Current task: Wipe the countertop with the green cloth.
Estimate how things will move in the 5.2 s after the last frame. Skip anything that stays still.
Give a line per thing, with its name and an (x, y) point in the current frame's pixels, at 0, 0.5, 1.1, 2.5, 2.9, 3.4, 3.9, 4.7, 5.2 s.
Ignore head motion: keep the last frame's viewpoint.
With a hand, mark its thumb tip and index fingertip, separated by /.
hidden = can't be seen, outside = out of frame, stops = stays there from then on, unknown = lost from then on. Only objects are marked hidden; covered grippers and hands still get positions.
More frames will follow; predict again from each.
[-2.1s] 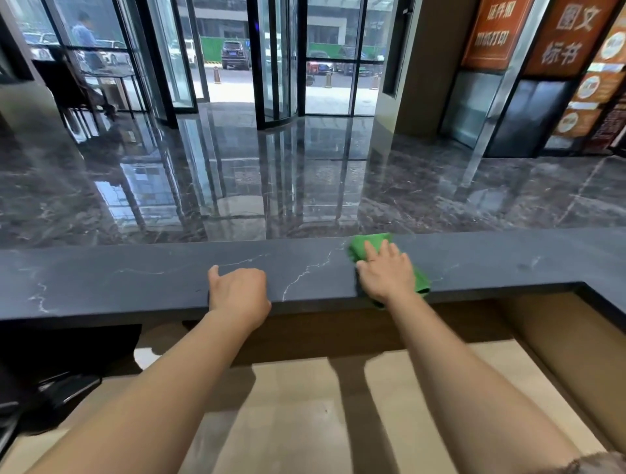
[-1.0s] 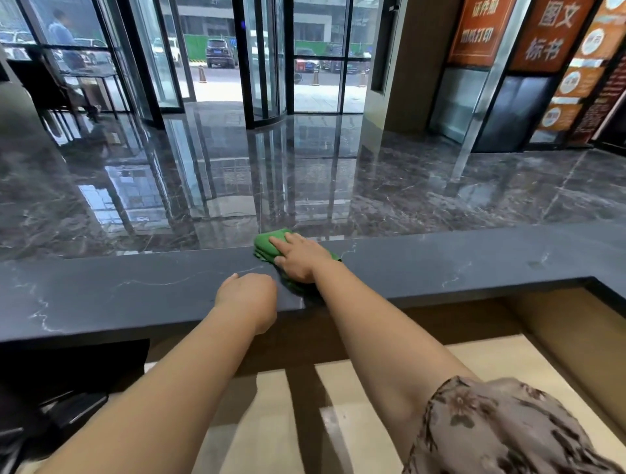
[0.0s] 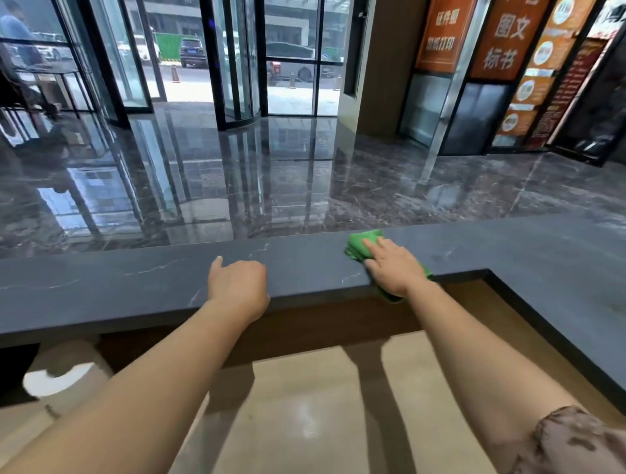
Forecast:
green cloth: (379, 257) (348, 259) (417, 242) (424, 230) (357, 253) (478, 250) (468, 236) (564, 307) outside
left hand: (255, 283)/(256, 286) (303, 276)/(308, 278) (308, 281)/(315, 285) (336, 282)/(322, 258) (335, 282)/(320, 259) (411, 281)/(401, 256) (443, 271)/(431, 273) (513, 309)/(499, 303) (555, 342)/(533, 335)
right hand: (367, 258)/(365, 237) (332, 264)/(327, 243) (402, 245)/(402, 225) (412, 232)/(410, 217) (343, 261)/(336, 239) (461, 250)/(464, 233) (456, 236)/(454, 220) (545, 311)/(539, 283) outside/(619, 365)

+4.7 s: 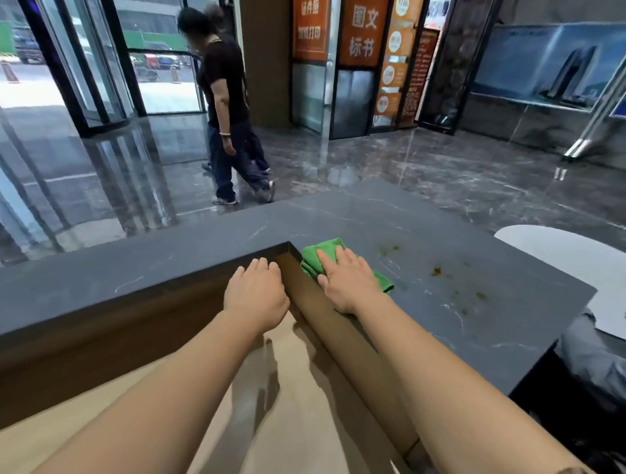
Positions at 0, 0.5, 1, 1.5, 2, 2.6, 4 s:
green cloth: (337, 264) (385, 322) (350, 291) (433, 377) (471, 347) (524, 292) (539, 282)
left hand: (280, 278)/(275, 275) (311, 299)/(304, 297) (314, 340)/(305, 327) (360, 350)/(354, 352) (372, 365)/(359, 349) (405, 329)/(404, 336) (416, 323)/(384, 326)
right hand: (321, 272)/(321, 247) (376, 342)/(350, 306) (340, 315)/(321, 299) (423, 407)/(390, 375) (470, 354)/(440, 319) (518, 300)/(499, 278) (530, 285)/(518, 259)

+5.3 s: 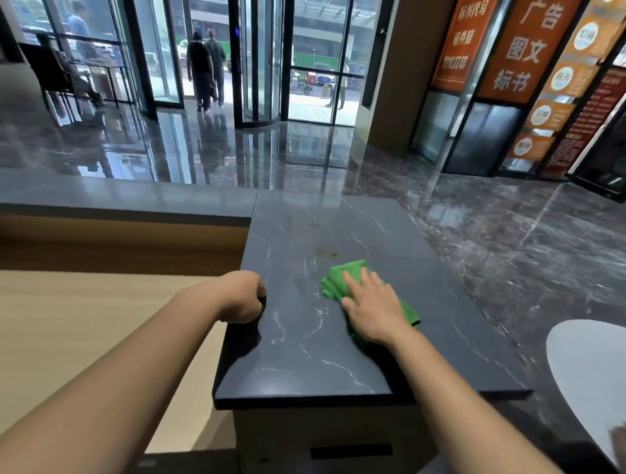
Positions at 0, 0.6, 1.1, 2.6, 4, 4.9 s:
green cloth: (362, 289) (372, 265) (361, 245) (395, 235) (273, 204) (316, 220)
left hand: (250, 304)/(263, 305) (256, 275)/(264, 268) (277, 277)/(270, 260) (303, 275)/(286, 245) (325, 275)/(310, 239) (326, 274)/(302, 241)
right hand: (346, 294)/(347, 266) (358, 265)/(368, 247) (351, 244)/(356, 227) (384, 237)/(391, 222) (267, 206)/(265, 196) (310, 224)/(308, 209)

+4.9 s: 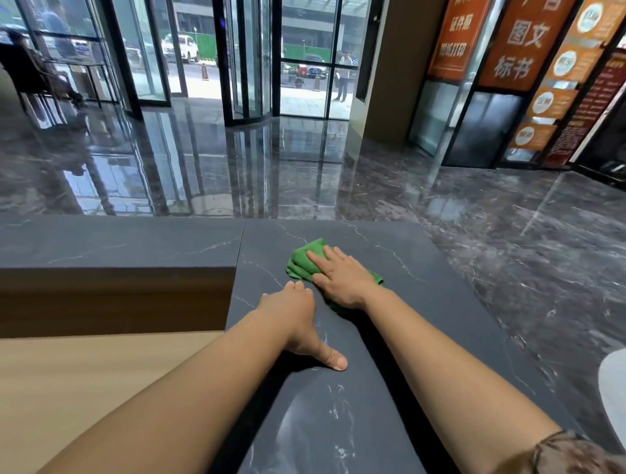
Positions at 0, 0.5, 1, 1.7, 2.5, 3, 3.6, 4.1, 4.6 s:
green cloth: (323, 265) (309, 258) (240, 231) (388, 222) (427, 244) (361, 218) (362, 262) (308, 242) (402, 252)
left hand: (345, 366)/(306, 301) (299, 348)/(263, 299) (299, 345)/(266, 306) (304, 343)/(273, 309) (305, 350)/(274, 313) (303, 338)/(273, 309) (303, 351)/(267, 295) (249, 286)/(248, 252) (254, 289)/(267, 250)
right hand: (316, 272)/(311, 249) (298, 264)/(297, 240) (235, 236)/(232, 217) (386, 224)/(394, 215) (427, 262)/(431, 244) (370, 231)/(359, 214) (374, 281)/(371, 262) (294, 248)/(290, 225) (406, 266)/(403, 239)

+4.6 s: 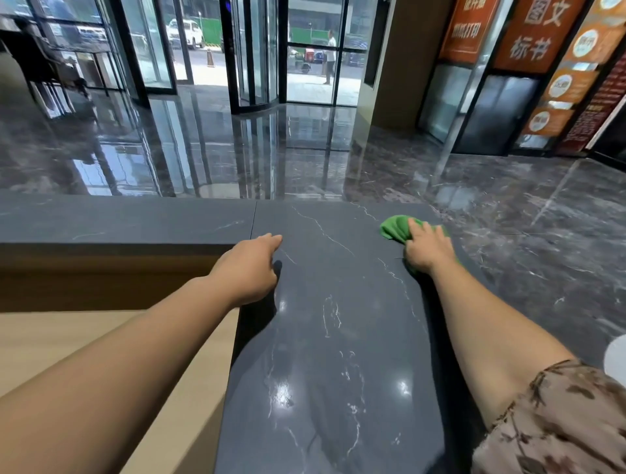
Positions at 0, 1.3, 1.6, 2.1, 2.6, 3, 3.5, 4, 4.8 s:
green cloth: (411, 233) (257, 363) outside outside (305, 448) (425, 354) (295, 321) (433, 275) (371, 220)
left hand: (268, 263)/(280, 227) (162, 357)/(150, 389) (143, 430)/(150, 469) unknown
right hand: (415, 246)/(413, 220) (210, 375)/(217, 378) outside outside/(345, 447) (273, 457)/(286, 390) (415, 359)/(419, 327) (265, 331)/(272, 285) (418, 282)/(426, 256) (363, 222)/(365, 206)

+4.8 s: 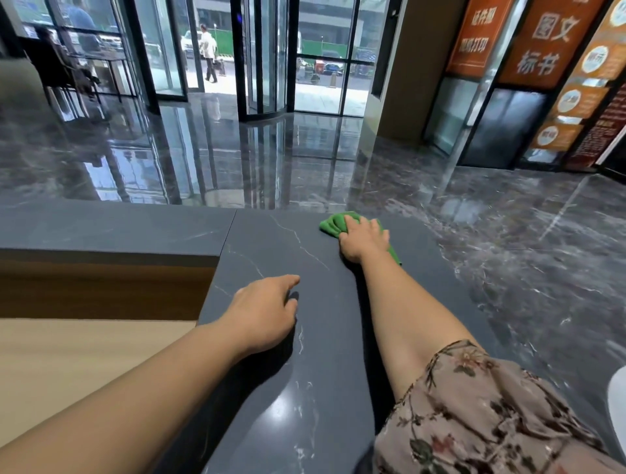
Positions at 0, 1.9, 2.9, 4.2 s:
green cloth: (354, 233) outside outside (230, 286)
left hand: (292, 294)/(297, 268) outside/(159, 468) outside (51, 306)/(81, 279)
right hand: (345, 234)/(348, 218) outside outside (200, 284)/(214, 274)

